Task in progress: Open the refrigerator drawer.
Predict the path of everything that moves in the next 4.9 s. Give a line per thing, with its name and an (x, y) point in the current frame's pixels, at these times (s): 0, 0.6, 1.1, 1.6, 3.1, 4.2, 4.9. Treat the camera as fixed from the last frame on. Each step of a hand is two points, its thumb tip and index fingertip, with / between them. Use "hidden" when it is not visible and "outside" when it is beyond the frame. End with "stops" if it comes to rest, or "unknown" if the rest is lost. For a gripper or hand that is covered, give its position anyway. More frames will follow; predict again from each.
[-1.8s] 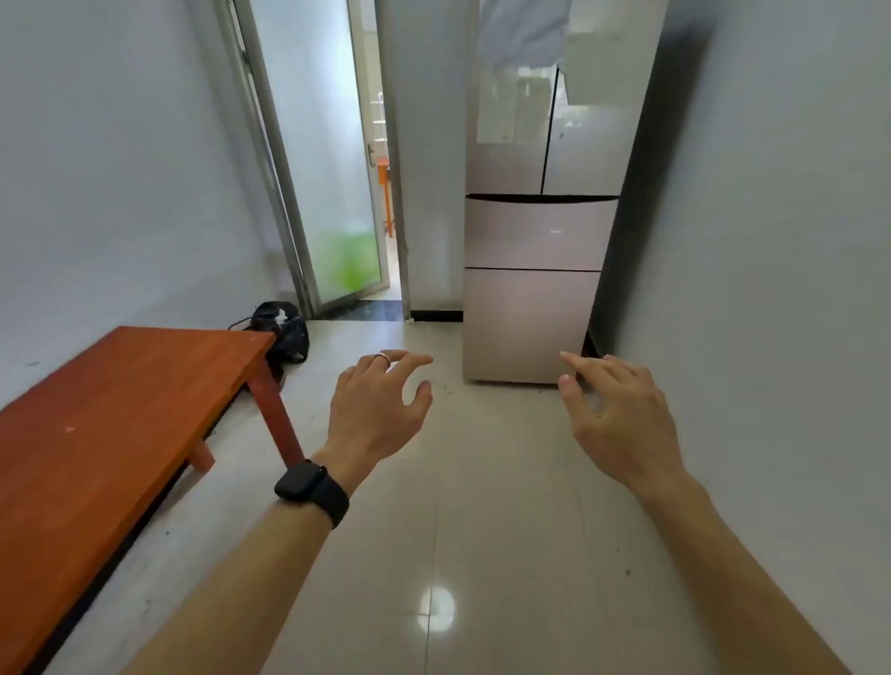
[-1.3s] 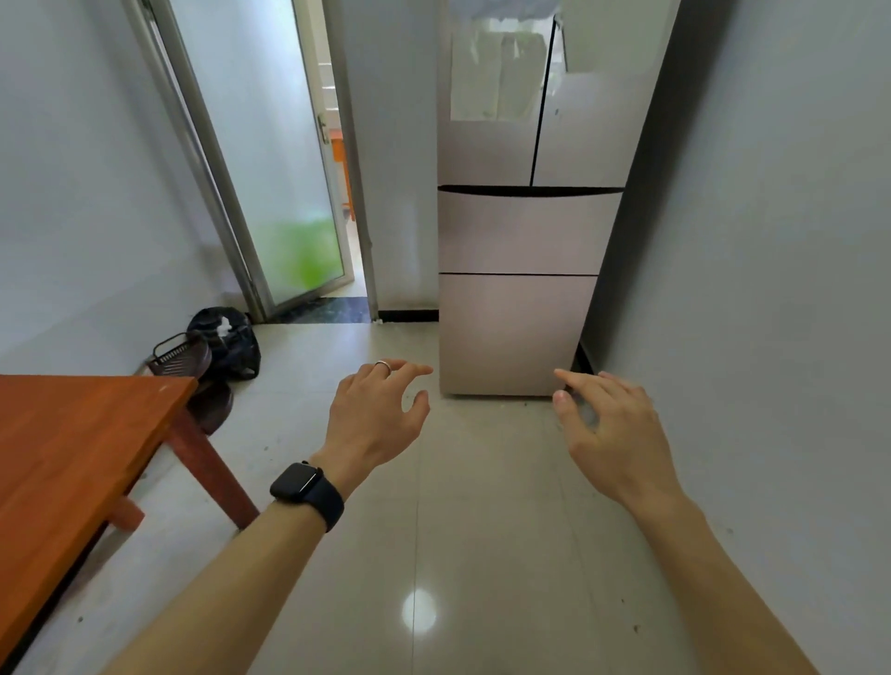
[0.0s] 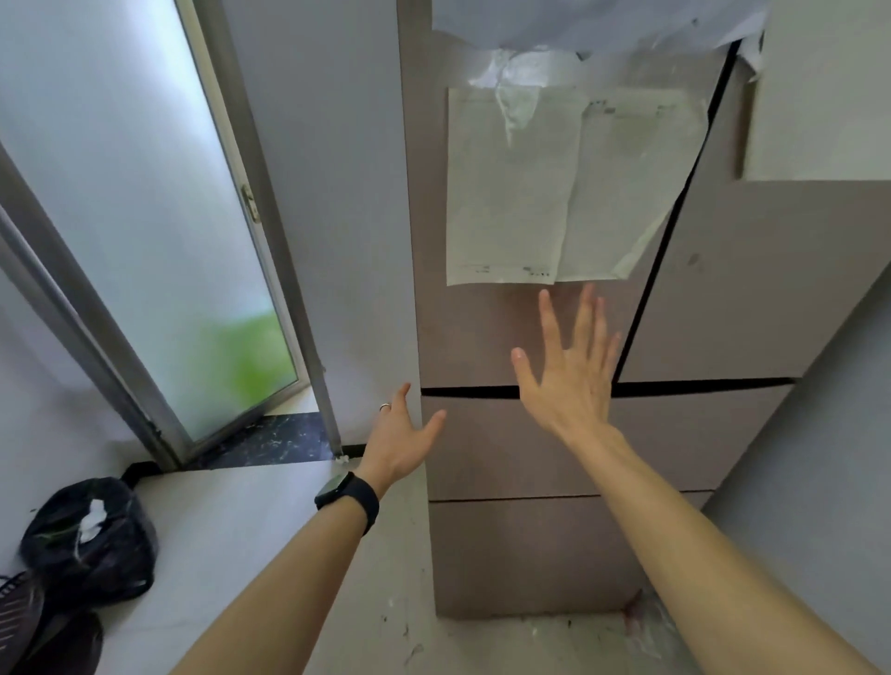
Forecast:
middle refrigerator door: (599, 443) (600, 433) (608, 451) (620, 550) outside (848, 516) (848, 516)
clear plastic refrigerator drawer: hidden hidden (582, 415) (582, 415) (582, 415) (574, 415) (589, 440)
left hand: (446, 411)/(407, 381) (440, 371)/(431, 380) (461, 434)/(439, 433) (589, 417)/(612, 378) (688, 388)/(718, 334) (618, 330)/(655, 305) (614, 332)/(655, 306)
right hand: (522, 352)/(551, 296) (512, 345)/(539, 300) (538, 406)/(556, 380) (620, 477)/(625, 464) outside (606, 395)/(582, 395) (624, 423)/(590, 430)

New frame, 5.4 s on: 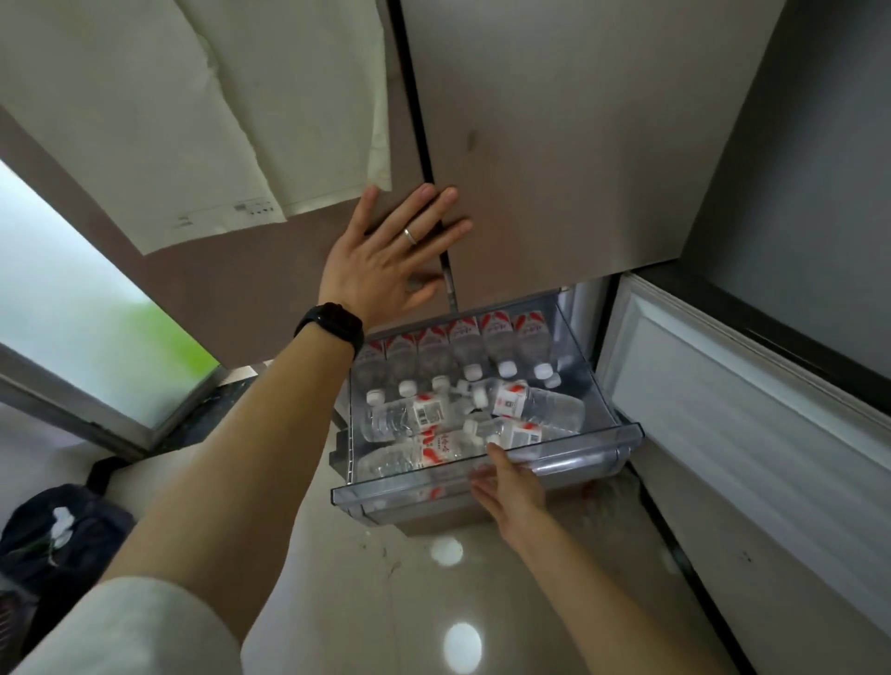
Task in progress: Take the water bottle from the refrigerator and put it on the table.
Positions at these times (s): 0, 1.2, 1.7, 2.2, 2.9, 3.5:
water bottle with red label: (415, 415) (406, 417) (427, 394) (388, 421) (374, 429) (116, 605)
water bottle with red label: (418, 452) (418, 452) (422, 443) (424, 414) (425, 418) (338, 448)
left hand: (441, 272)/(465, 213) (447, 431)/(444, 386) (447, 415)/(439, 377) (400, 425)/(395, 380) (411, 434)/(383, 403) (177, 569)/(98, 564)
right hand: (484, 451)/(480, 460) (464, 439)/(498, 420) (478, 420)/(482, 418) (428, 387)/(434, 372) (406, 426)/(433, 394) (329, 461)/(339, 407)

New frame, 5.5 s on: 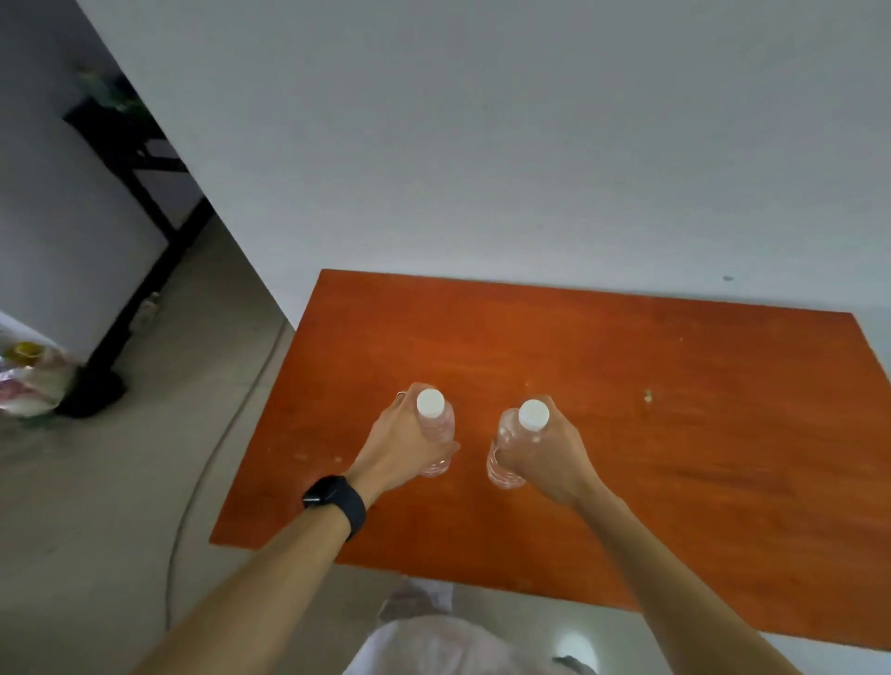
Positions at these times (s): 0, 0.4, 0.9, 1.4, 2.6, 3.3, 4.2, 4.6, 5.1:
water bottle with red label: (433, 433) (414, 325) (416, 245) (415, 237) (408, 250) (408, 250) hidden hidden hidden
water bottle with red label: (515, 444) (474, 335) (453, 238) (452, 240) (440, 250) (440, 250) hidden hidden hidden
left hand: (460, 441)/(439, 399) (434, 331)/(423, 300) (428, 254)/(420, 228) (428, 251)/(422, 215) (418, 286)/(399, 264) (572, 352)/(586, 338) unknown
right hand: (502, 446)/(516, 412) (458, 334)/(479, 307) (442, 234)/(454, 217) (433, 245)/(461, 218) (442, 290)/(466, 271) (636, 393)/(641, 380) unknown

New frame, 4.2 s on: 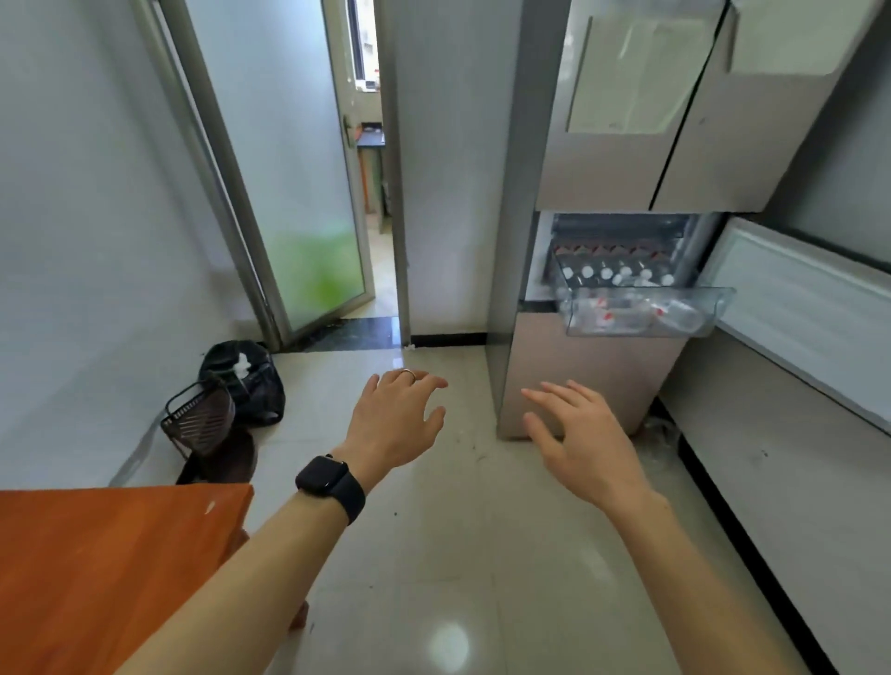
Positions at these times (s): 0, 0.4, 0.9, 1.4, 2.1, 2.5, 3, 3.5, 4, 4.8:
water bottle with red label: hidden hidden (643, 315) (643, 315) (650, 319) (654, 314) (665, 289) (669, 294) (665, 295) (641, 234)
water bottle with red label: hidden (651, 291) (651, 291) (651, 291) (644, 287) (651, 276) (704, 259) (709, 271) (695, 285) (715, 221)
left hand: (443, 404)/(445, 376) (565, 303)/(572, 285) (638, 271)/(639, 265) (644, 266)/(632, 264) (650, 276)/(636, 290) (661, 276)/(646, 286) (684, 255)/(685, 247) (696, 265)/(696, 259) (692, 276)/(685, 264) (685, 210)/(661, 202)
right hand: (531, 417)/(526, 389) (635, 324)/(637, 308) (688, 281)/(688, 270) (678, 260)/(674, 256) (642, 288)/(652, 294) (645, 280)/(650, 280) (689, 263)/(709, 258) (694, 273)/(695, 276) (693, 293)/(709, 291) (705, 218)/(713, 208)

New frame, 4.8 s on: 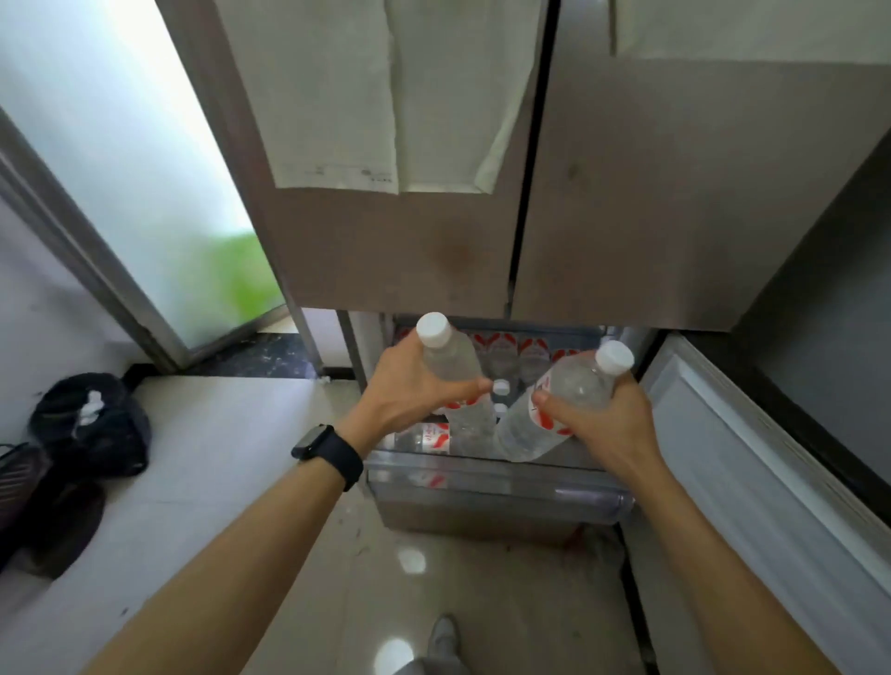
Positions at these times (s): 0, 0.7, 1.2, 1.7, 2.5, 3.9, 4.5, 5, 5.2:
water bottle with red label: (457, 376) outside hidden hidden hidden hidden hidden hidden hidden
water bottle with red label: (560, 404) outside hidden hidden hidden hidden hidden hidden hidden
left hand: (489, 384)/(460, 348) outside unknown
right hand: (537, 398)/(571, 365) outside unknown

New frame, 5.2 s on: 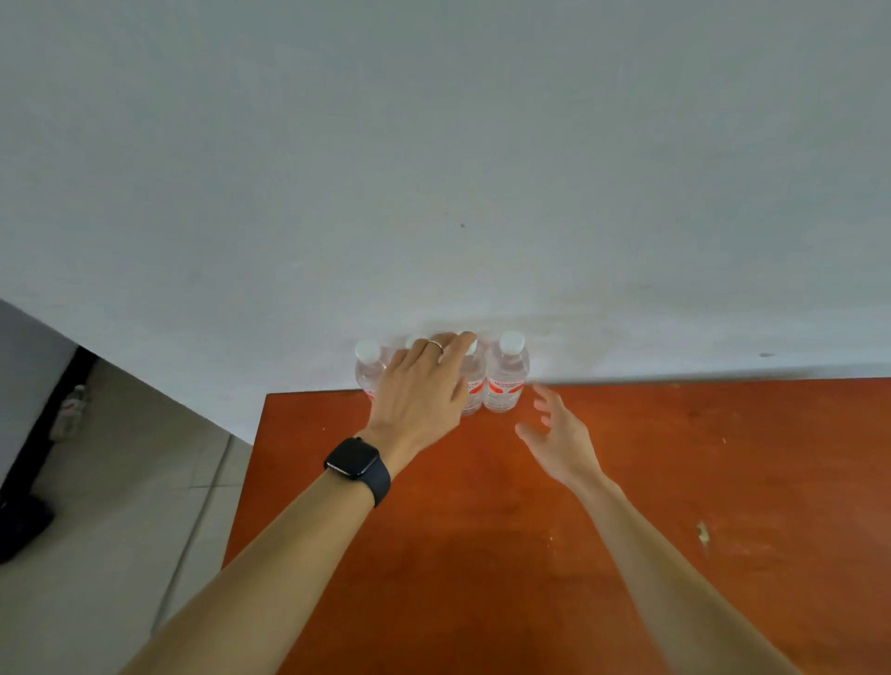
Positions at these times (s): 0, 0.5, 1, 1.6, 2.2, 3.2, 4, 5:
left hand: (461, 380)/(465, 337) (628, 575)/(643, 517) unknown
right hand: (517, 423)/(535, 384) outside/(785, 650) unknown

